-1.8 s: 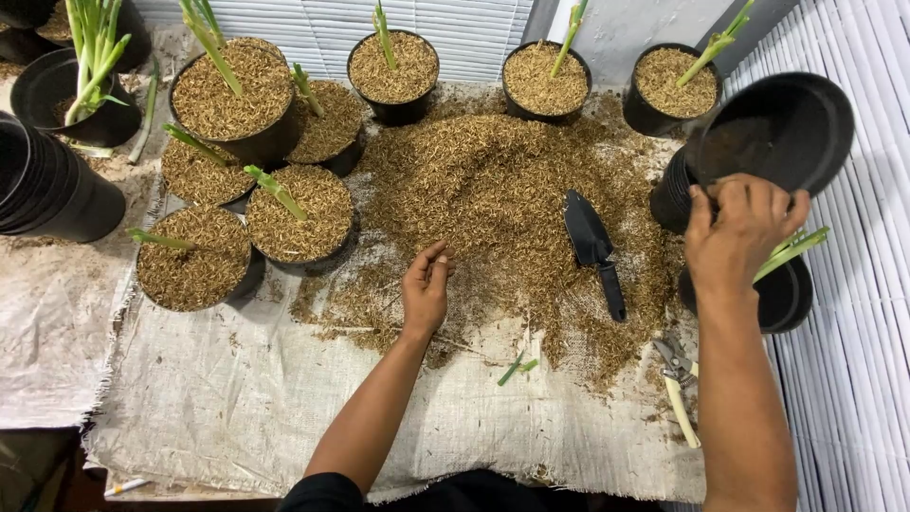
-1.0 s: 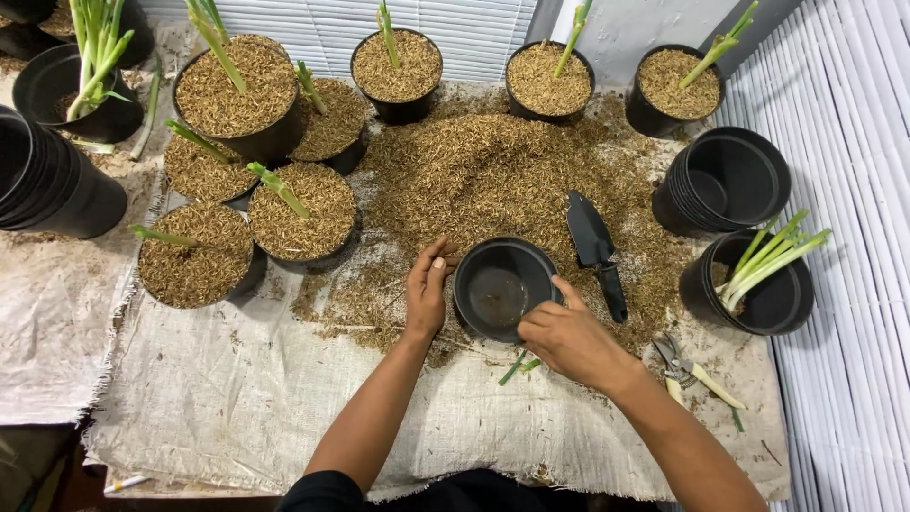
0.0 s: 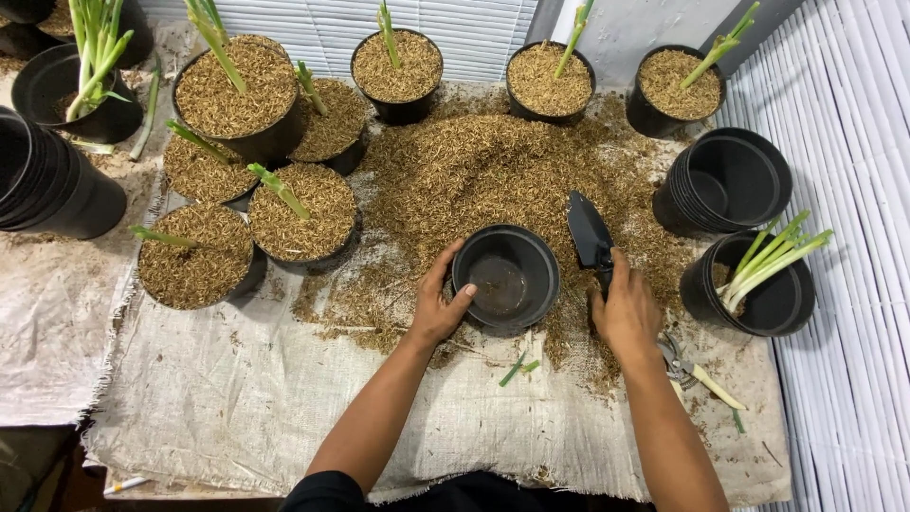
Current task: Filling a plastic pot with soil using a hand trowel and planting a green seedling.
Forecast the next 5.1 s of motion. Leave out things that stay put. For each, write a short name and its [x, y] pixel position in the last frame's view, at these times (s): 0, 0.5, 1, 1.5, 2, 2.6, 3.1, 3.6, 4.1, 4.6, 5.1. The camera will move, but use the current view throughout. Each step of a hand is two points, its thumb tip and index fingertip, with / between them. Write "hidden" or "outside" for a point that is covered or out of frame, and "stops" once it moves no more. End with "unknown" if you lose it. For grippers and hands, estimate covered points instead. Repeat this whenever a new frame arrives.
black hand trowel: [597, 249] [645, 245] [603, 257] [614, 257] [564, 282] [575, 261] [570, 222] [539, 254] [533, 259] [529, 260] [523, 261]
right hand: [598, 294]/[617, 252] [639, 274]/[654, 260] [597, 282]/[606, 268] [627, 293]/[626, 276] [600, 312]/[592, 293] [607, 291]/[602, 255] [553, 246]/[549, 252] [503, 257]/[520, 298] [522, 263]/[541, 275] [505, 275]/[524, 265] [511, 268]/[522, 271]

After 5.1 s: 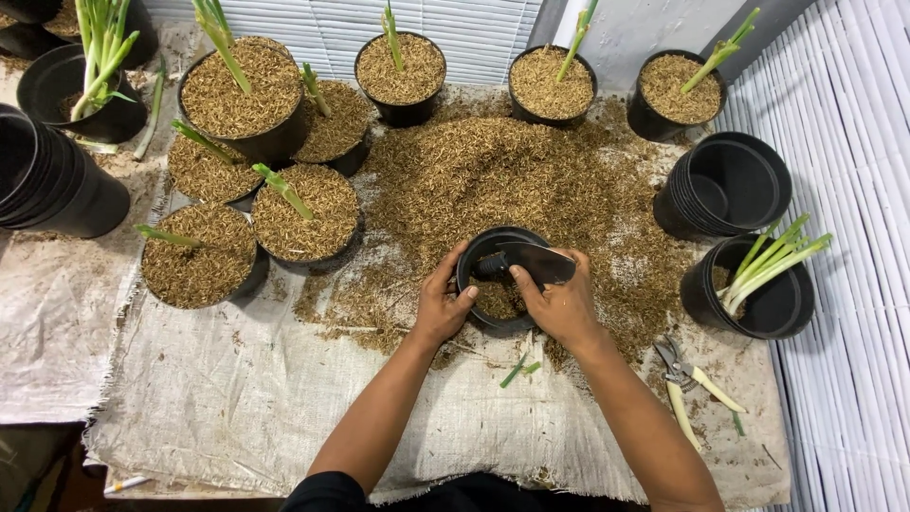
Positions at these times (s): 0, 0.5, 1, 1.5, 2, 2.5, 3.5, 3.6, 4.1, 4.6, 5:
black hand trowel: [526, 262] [530, 257] [544, 247] [532, 260] [606, 206] [611, 234] [620, 338] [620, 334] [611, 320] [583, 290] [575, 281]
right hand: [514, 268]/[525, 272] [529, 258]/[535, 262] [542, 257]/[558, 281] [511, 283]/[537, 285] [608, 240]/[598, 235] [607, 254]/[618, 250] [657, 358]/[642, 345] [650, 355]/[638, 341] [637, 341]/[627, 324] [597, 322]/[600, 306] [577, 303]/[585, 285]

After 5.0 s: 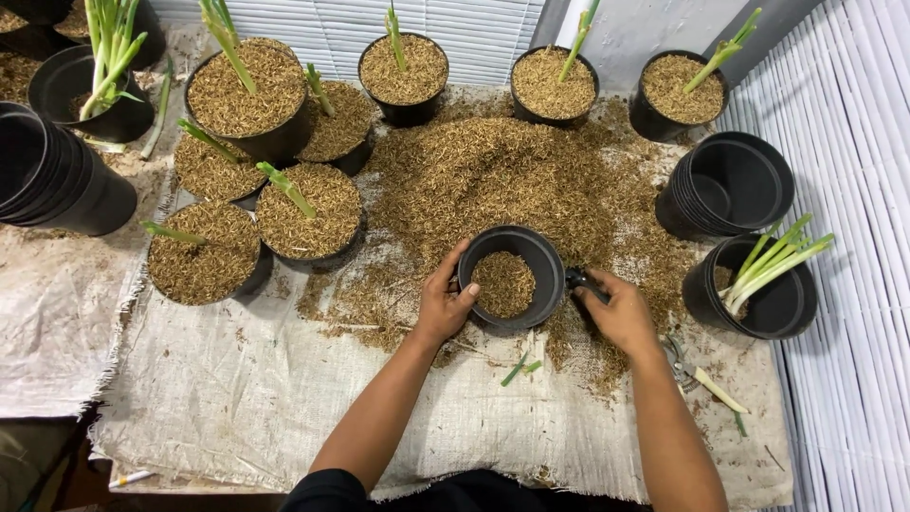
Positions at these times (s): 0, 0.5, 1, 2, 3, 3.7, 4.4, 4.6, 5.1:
black hand trowel: [577, 280] [599, 264] [566, 286] [591, 226] [548, 259] [543, 260] [563, 243] [554, 251] [553, 256]
right hand: [579, 302]/[588, 285] [618, 299]/[622, 276] [599, 318]/[593, 293] [569, 255]/[569, 258] [520, 268]/[529, 266] [532, 259]/[535, 262] [547, 253]/[559, 282] [542, 263]/[560, 295] [535, 267]/[551, 305]

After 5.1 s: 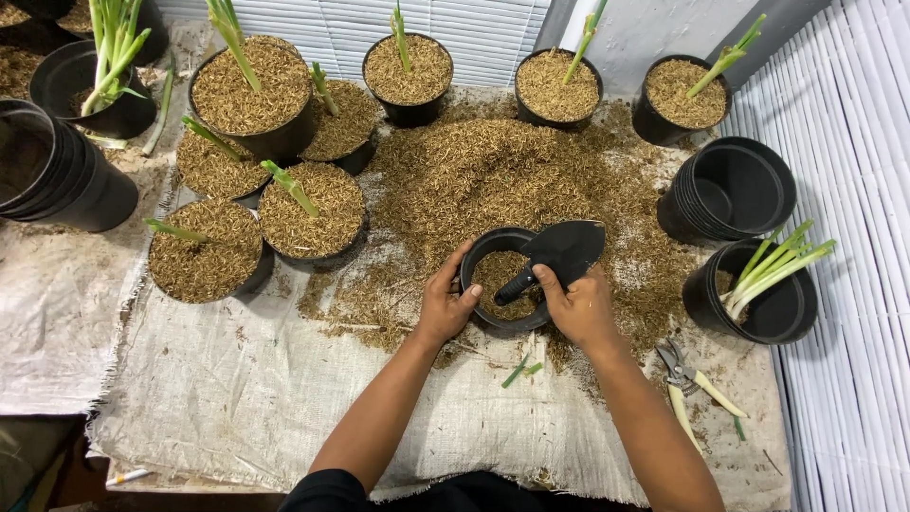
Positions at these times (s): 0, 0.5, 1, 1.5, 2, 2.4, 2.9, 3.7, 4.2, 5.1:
black hand trowel: [555, 259] [544, 265] [534, 268] [541, 263] [544, 260] [566, 247] [557, 257] [561, 250] [562, 255] [615, 244]
right hand: [537, 270]/[553, 308] [524, 276]/[552, 255] [522, 272]/[540, 274] [533, 265]/[542, 278] [536, 259]/[544, 268] [558, 259]/[568, 284] [545, 257]/[547, 278] [552, 259]/[564, 280] [534, 281]/[559, 264] [603, 273]/[619, 264]

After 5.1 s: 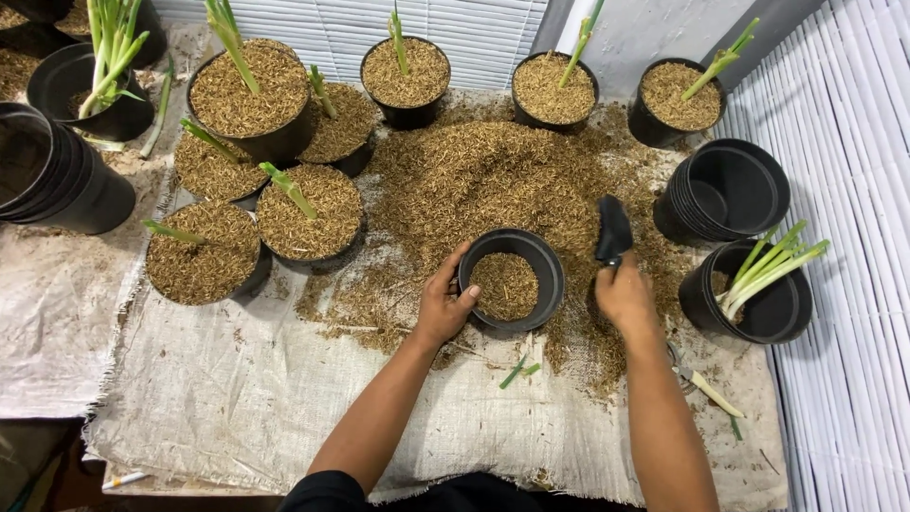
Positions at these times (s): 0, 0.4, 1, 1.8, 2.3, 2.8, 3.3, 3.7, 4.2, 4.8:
black hand trowel: [611, 245] [588, 241] [640, 311] [575, 273] [574, 270] [585, 256] [570, 275] [553, 283] [565, 253] [558, 269]
right hand: [600, 273]/[616, 265] [589, 281]/[609, 254] [668, 336]/[665, 318] [575, 302]/[584, 291] [567, 292]/[572, 275] [600, 279]/[600, 260] [591, 304]/[587, 279] [582, 307]/[576, 283] [574, 281]/[584, 271] [518, 271]/[534, 296]

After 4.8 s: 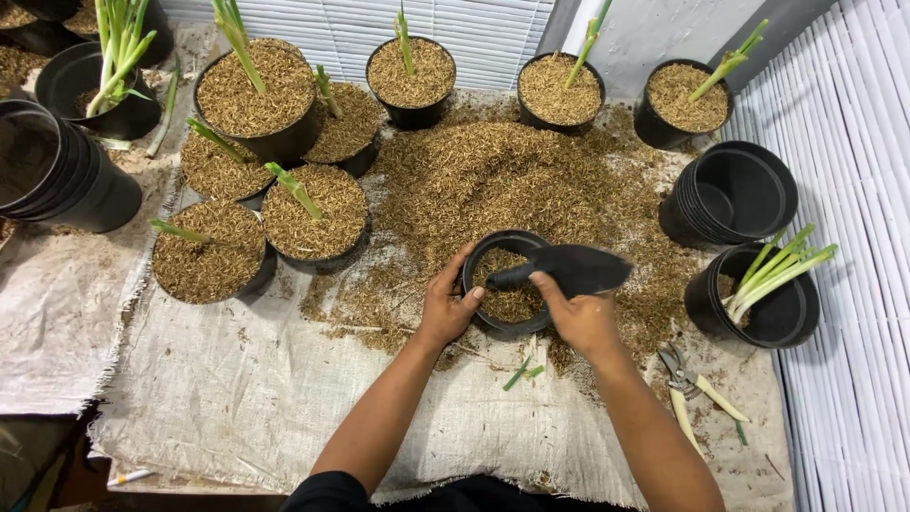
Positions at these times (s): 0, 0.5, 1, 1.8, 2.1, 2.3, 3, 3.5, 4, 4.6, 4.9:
black hand trowel: [563, 270] [562, 269] [567, 263] [573, 257] [546, 265] [541, 264] [544, 257] [546, 254] [538, 265] [542, 275] [544, 279]
right hand: [523, 272]/[539, 298] [547, 294]/[555, 302] [556, 276]/[564, 298] [546, 261]/[551, 277] [522, 262]/[530, 276] [519, 265]/[529, 270] [528, 258]/[548, 277] [525, 249]/[532, 266] [516, 269]/[519, 260] [521, 275]/[522, 273] [526, 278]/[522, 275]

